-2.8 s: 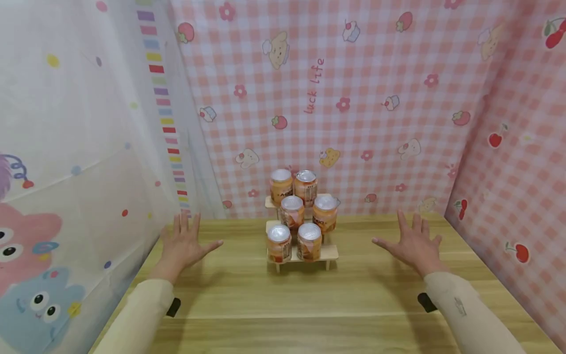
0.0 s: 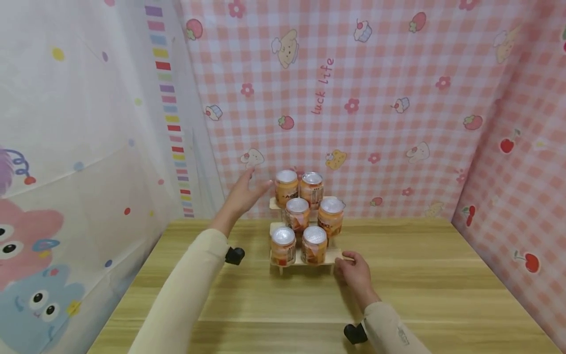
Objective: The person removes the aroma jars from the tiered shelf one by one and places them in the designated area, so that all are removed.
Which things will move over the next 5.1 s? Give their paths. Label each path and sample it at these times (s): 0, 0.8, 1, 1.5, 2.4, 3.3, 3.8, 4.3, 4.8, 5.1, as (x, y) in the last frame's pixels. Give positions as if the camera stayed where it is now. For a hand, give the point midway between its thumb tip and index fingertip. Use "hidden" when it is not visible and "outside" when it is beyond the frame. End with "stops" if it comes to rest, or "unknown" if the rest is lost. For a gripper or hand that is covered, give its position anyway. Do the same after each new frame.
orange can-shaped aroma jar: (287, 185) (287, 185) (287, 185) (287, 185) (248, 185) (234, 244) (258, 272) (283, 288) (281, 285) (279, 284)
left hand: (262, 173) (279, 177) (281, 178) (285, 179) (249, 176) (234, 233) (257, 263) (281, 277) (280, 274) (278, 273)

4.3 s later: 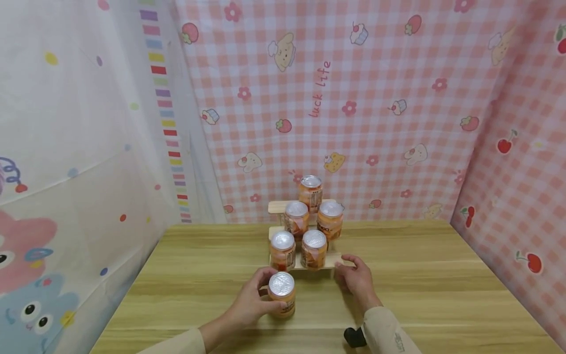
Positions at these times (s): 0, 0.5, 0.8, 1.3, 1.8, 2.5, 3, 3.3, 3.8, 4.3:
left hand: (281, 282) (279, 279) (277, 278) (276, 278) (269, 266) (265, 253) (264, 250) (264, 241) (269, 207) (287, 184)

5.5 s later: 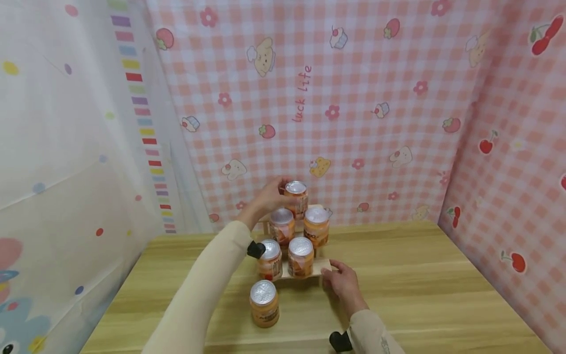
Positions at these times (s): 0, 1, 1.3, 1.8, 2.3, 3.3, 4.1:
orange can-shaped aroma jar with shiny lid: (296, 197) (245, 192) (229, 212) (215, 247) (211, 276) (234, 303) (235, 308)
left hand: (296, 191) (246, 184) (230, 202) (217, 237) (212, 265) (234, 292) (228, 267)

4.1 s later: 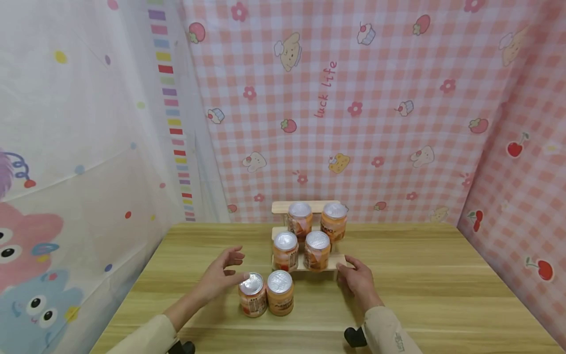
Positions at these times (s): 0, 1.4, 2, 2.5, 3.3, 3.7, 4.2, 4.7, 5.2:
pinkish-orange can-shaped aroma jar: (301, 218) (301, 218) (301, 218) (301, 217) (301, 214) (290, 197) (261, 200) (234, 225) (217, 260)
left hand: (247, 256) (289, 204) (296, 208) (297, 211) (297, 207) (285, 190) (258, 191) (233, 214) (218, 250)

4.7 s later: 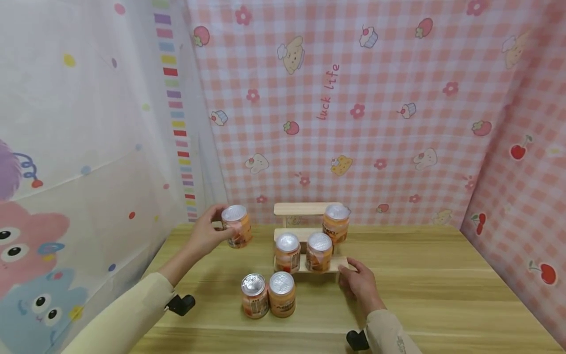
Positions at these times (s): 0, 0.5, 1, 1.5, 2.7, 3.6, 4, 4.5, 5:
pinkish-orange can-shaped aroma jar: (237, 226) (220, 260) (221, 283) (224, 291) (230, 295) stops
left hand: (236, 215) (220, 251) (222, 273) (225, 280) (228, 259) (253, 218) (271, 202) (276, 197) (281, 202)

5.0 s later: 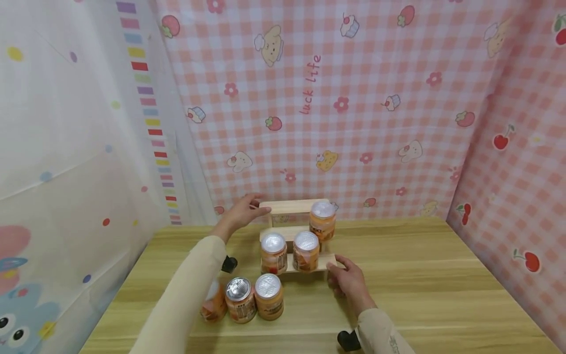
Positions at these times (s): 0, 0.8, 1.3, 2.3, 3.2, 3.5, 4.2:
orange can-shaped aroma jar in plastic wrap: (323, 219) (323, 219) (323, 219) (323, 219) (354, 211) (355, 225) (340, 271)
right hand: (329, 256) (329, 257) (343, 233) (317, 210) (346, 201) (347, 212) (332, 259)

